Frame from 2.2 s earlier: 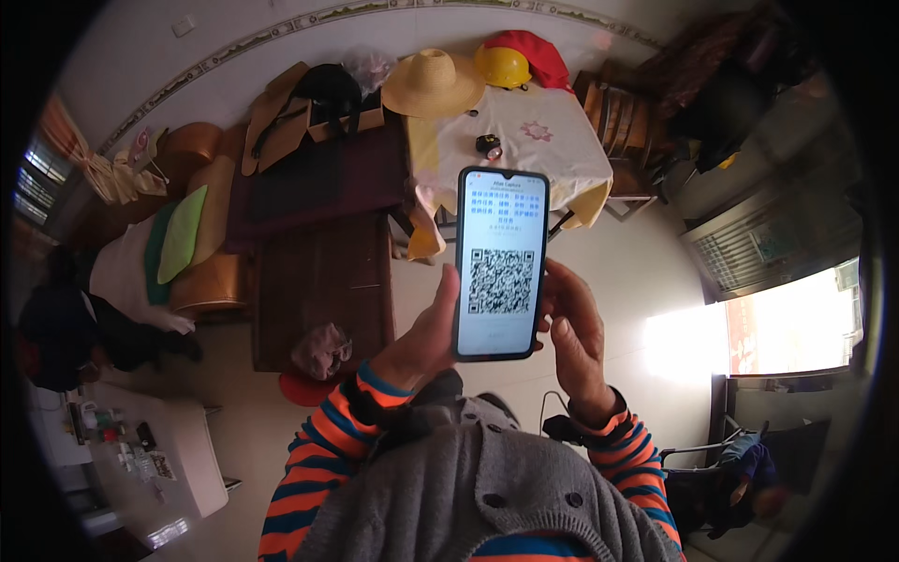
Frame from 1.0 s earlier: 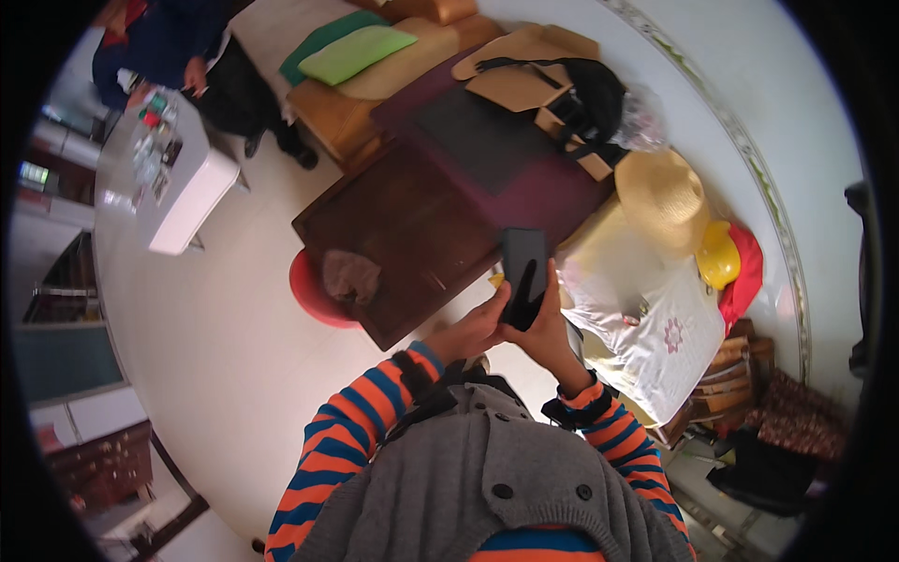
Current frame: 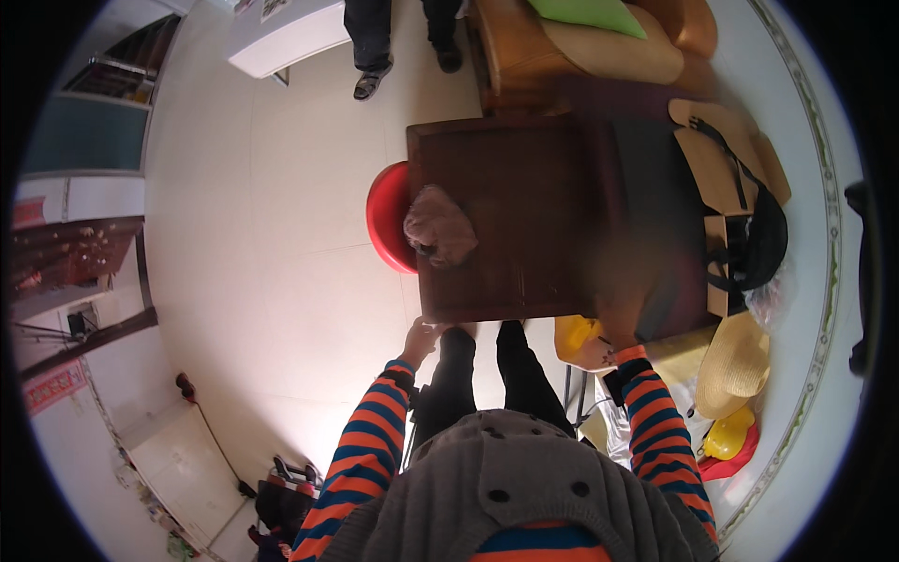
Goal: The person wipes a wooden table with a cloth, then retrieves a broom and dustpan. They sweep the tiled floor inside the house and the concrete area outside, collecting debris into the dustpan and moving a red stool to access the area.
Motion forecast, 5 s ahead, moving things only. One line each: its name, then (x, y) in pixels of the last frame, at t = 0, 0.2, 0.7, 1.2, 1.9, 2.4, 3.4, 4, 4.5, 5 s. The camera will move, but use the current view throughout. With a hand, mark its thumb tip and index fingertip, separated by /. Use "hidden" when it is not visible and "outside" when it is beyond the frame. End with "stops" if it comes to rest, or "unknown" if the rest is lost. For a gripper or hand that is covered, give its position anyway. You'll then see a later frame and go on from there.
grey-brown cloth: (440, 226) (440, 226) (436, 220) (413, 158) (415, 235) (446, 206) (447, 188) (444, 184) (452, 223) (451, 199)
left hand: (444, 327)/(433, 317) (439, 324)/(430, 310) (465, 305)/(434, 290) (466, 303)/(438, 288) (464, 300)/(433, 282) (462, 300)/(431, 280) (430, 292)/(438, 295) (433, 295)/(417, 284) (425, 294)/(441, 299) (425, 296)/(439, 297)
right hand: (601, 295)/(621, 262) (514, 285)/(499, 247) (466, 225)/(448, 211) (430, 161)/(415, 157) (421, 243)/(416, 238) (453, 183)/(444, 173) (457, 202)/(455, 194) (454, 198)/(455, 192) (483, 205)/(468, 186) (468, 171)/(457, 162)

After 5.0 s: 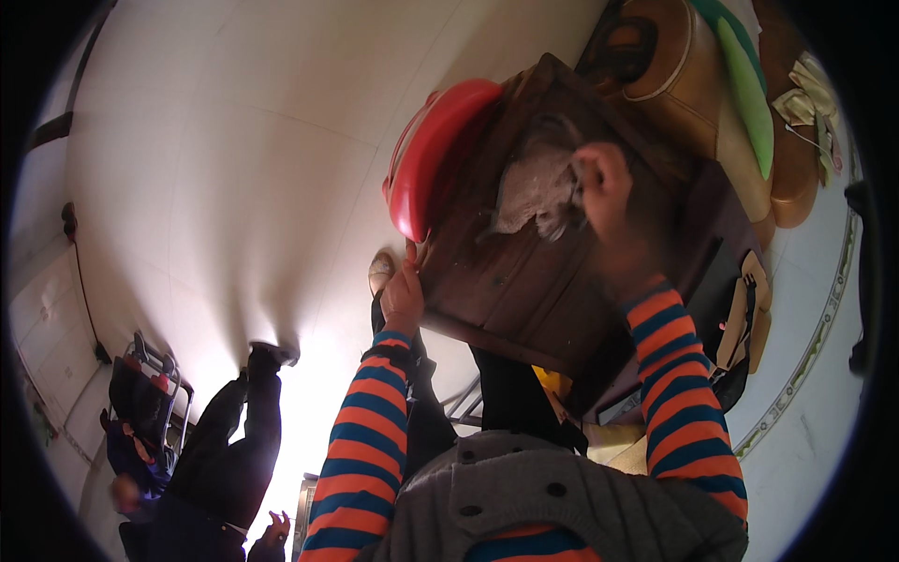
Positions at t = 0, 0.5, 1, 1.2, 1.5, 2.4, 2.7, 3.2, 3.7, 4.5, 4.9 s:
grey-brown cloth: (538, 183) (527, 202) (510, 273) (505, 258) (546, 189) (551, 189) (551, 189) (551, 189) (542, 173) (546, 149) (460, 338)
left hand: (406, 262)/(416, 265) (406, 264)/(418, 269) (403, 262)/(412, 266) (403, 260)/(414, 264) (408, 258)/(418, 265) (390, 271)/(398, 264) (413, 289)/(446, 296) (419, 281)/(449, 291) (409, 299)/(421, 311) (370, 386)/(381, 392) (382, 396)/(383, 393)
right hand: (575, 164)/(575, 146) (512, 200)/(516, 169) (465, 299)/(457, 288) (516, 244)/(504, 220) (551, 195)/(553, 156) (463, 295)/(467, 294) (456, 317)/(458, 313) (477, 308)/(476, 292) (551, 205)/(545, 167) (544, 183)/(543, 156) (480, 326)/(466, 299)

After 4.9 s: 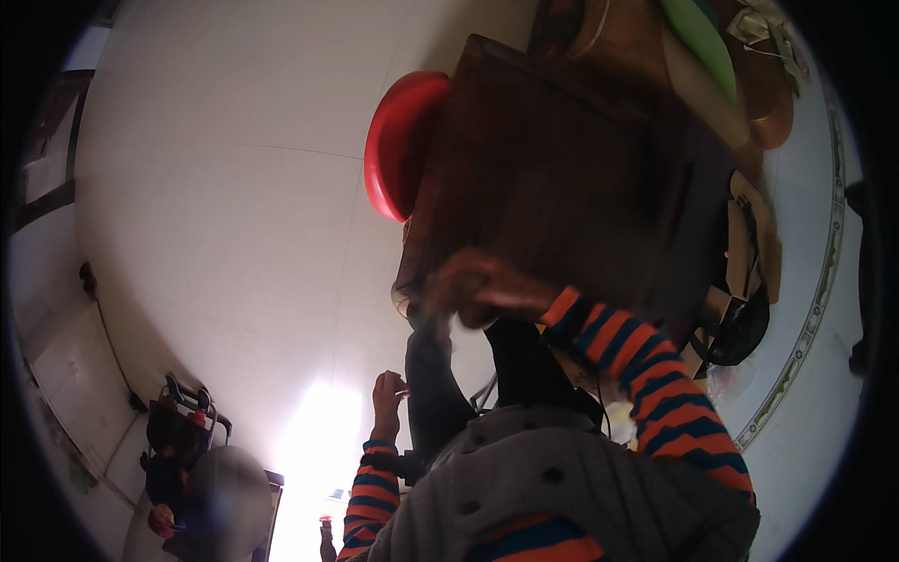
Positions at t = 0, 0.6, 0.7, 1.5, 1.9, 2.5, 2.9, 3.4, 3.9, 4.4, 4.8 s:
grey-brown cloth: (449, 299) (446, 202) (454, 271) (534, 283) (530, 251) (466, 183) (467, 248) (462, 274) (457, 297) (322, 374) (261, 432)
left hand: (400, 383)/(401, 381) (409, 325)/(409, 321) (396, 301)/(394, 302) (392, 285)/(389, 290) (407, 357)/(413, 360) (443, 396)/(446, 398) (442, 395)/(446, 396) (430, 428)/(434, 427) (464, 450)/(473, 447) (434, 468)/(438, 461) (418, 481)/(425, 476)
right hand: (471, 289)/(451, 265) (473, 228)/(461, 212) (480, 278)/(470, 263) (552, 292)/(557, 267) (533, 265)/(538, 243) (486, 189)/(480, 167) (492, 230)/(490, 206) (487, 199)/(490, 170) (443, 280)/(433, 275) (328, 374)/(321, 361) (256, 432)/(254, 425)

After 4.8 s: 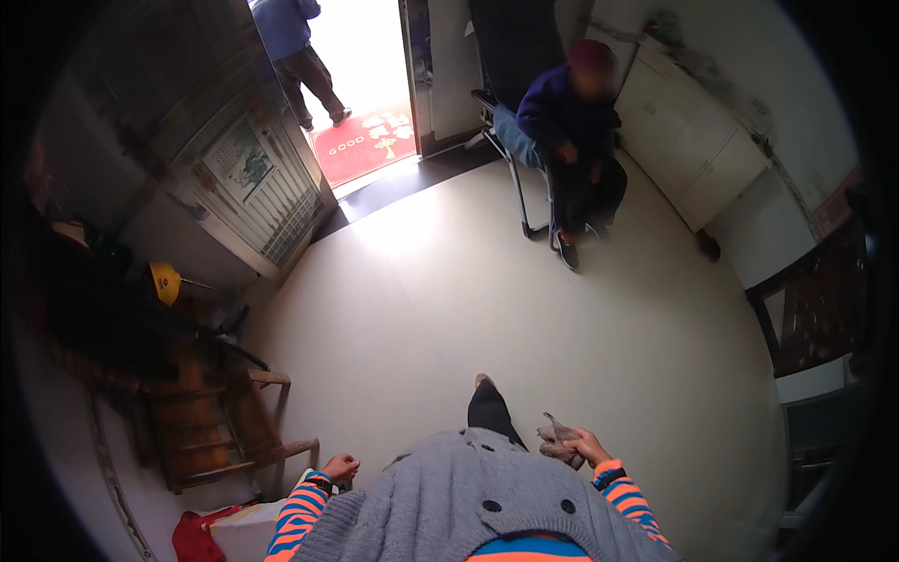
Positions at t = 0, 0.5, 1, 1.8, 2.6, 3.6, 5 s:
grey-brown cloth: (560, 443) (535, 279) (484, 176) (366, 85) (317, 84) (241, 118) (140, 194)
left hand: (363, 460)/(359, 463) (379, 398)/(379, 404) (344, 257)/(345, 265) (328, 220)/(330, 229) (295, 151)/(299, 160) (213, 183)/(216, 191) (134, 244)/(137, 248)
right hand: (566, 441)/(566, 432) (538, 282)/(535, 277) (490, 183)/(489, 183) (371, 94)/(369, 96) (320, 92)/(319, 95) (249, 124)/(250, 127) (146, 197)/(147, 198)

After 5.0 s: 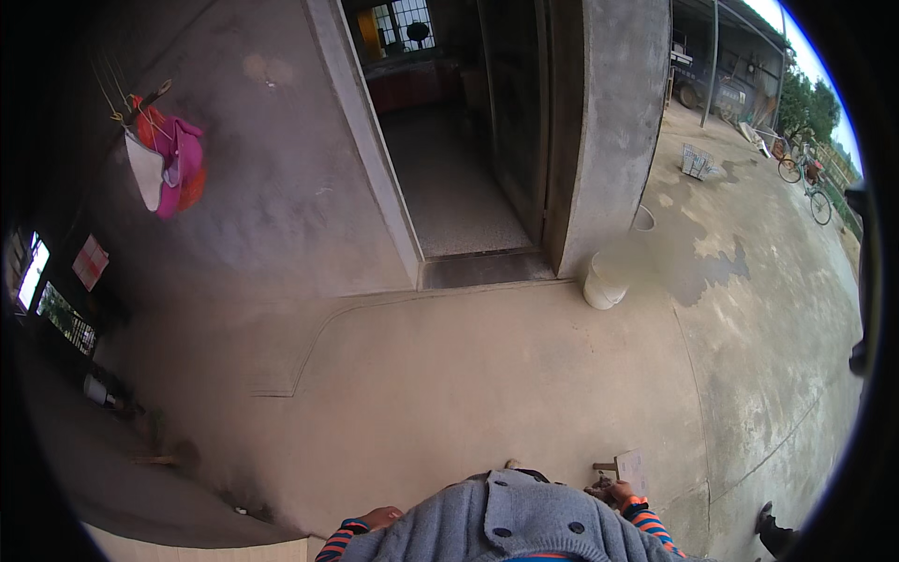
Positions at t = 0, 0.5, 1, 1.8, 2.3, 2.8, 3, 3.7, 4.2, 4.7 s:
grey-brown cloth: (601, 492) (572, 334) (555, 245) (480, 136) (474, 122) (455, 99) (453, 89) (469, 66) hidden hidden
left hand: (402, 516)/(402, 512) (415, 397)/(415, 402) (419, 274)/(416, 278) (414, 200)/(414, 206) (406, 174)/(406, 179) (403, 145)/(403, 148) (407, 129)/(407, 132) (437, 134)/(438, 137) (475, 136)/(477, 139) (474, 138)/(476, 142)
right hand: (600, 488)/(601, 484) (578, 342)/(580, 343) (562, 255)/(563, 262) (486, 144)/(487, 148) (477, 128)/(479, 131) (460, 103)/(459, 106) (458, 92)/(456, 94) (449, 104)/(450, 104) (396, 120)/(401, 118) (403, 149)/(407, 147)

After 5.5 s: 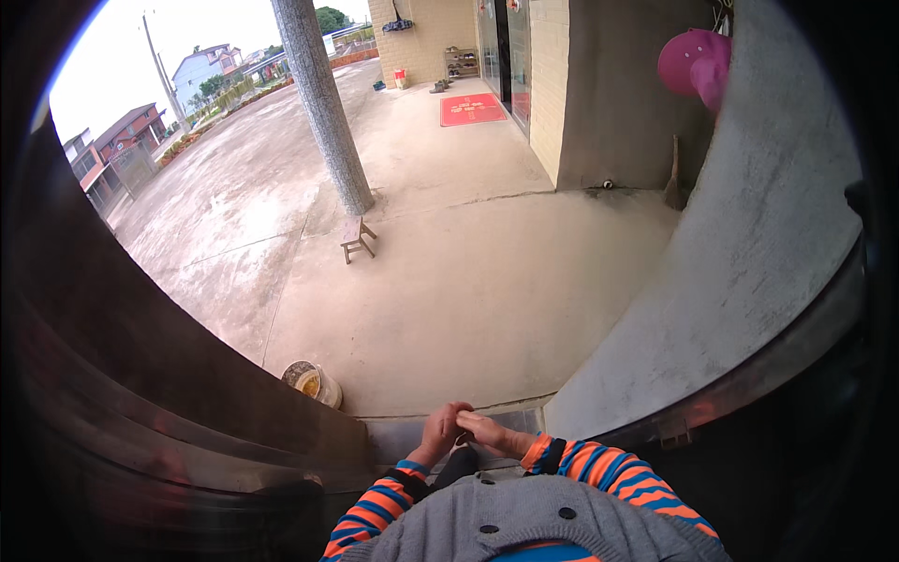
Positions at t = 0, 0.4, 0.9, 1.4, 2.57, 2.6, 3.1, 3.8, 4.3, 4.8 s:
left hand: (458, 411)/(470, 413) (460, 283)/(477, 293) (515, 215)/(522, 226) (536, 198)/(533, 203) (648, 162)/(645, 164) (652, 161)/(648, 163) (689, 168)/(687, 170) (727, 169)/(725, 172) (741, 159)/(738, 157) (751, 162)/(749, 161)
right hand: (457, 418)/(445, 424) (457, 303)/(458, 312) (515, 207)/(518, 195) (626, 279)/(625, 287) (697, 249)/(697, 248) (700, 248)/(699, 247) (737, 244)/(734, 246) (775, 194)/(774, 196) (760, 164)/(758, 169) (748, 160)/(746, 162)

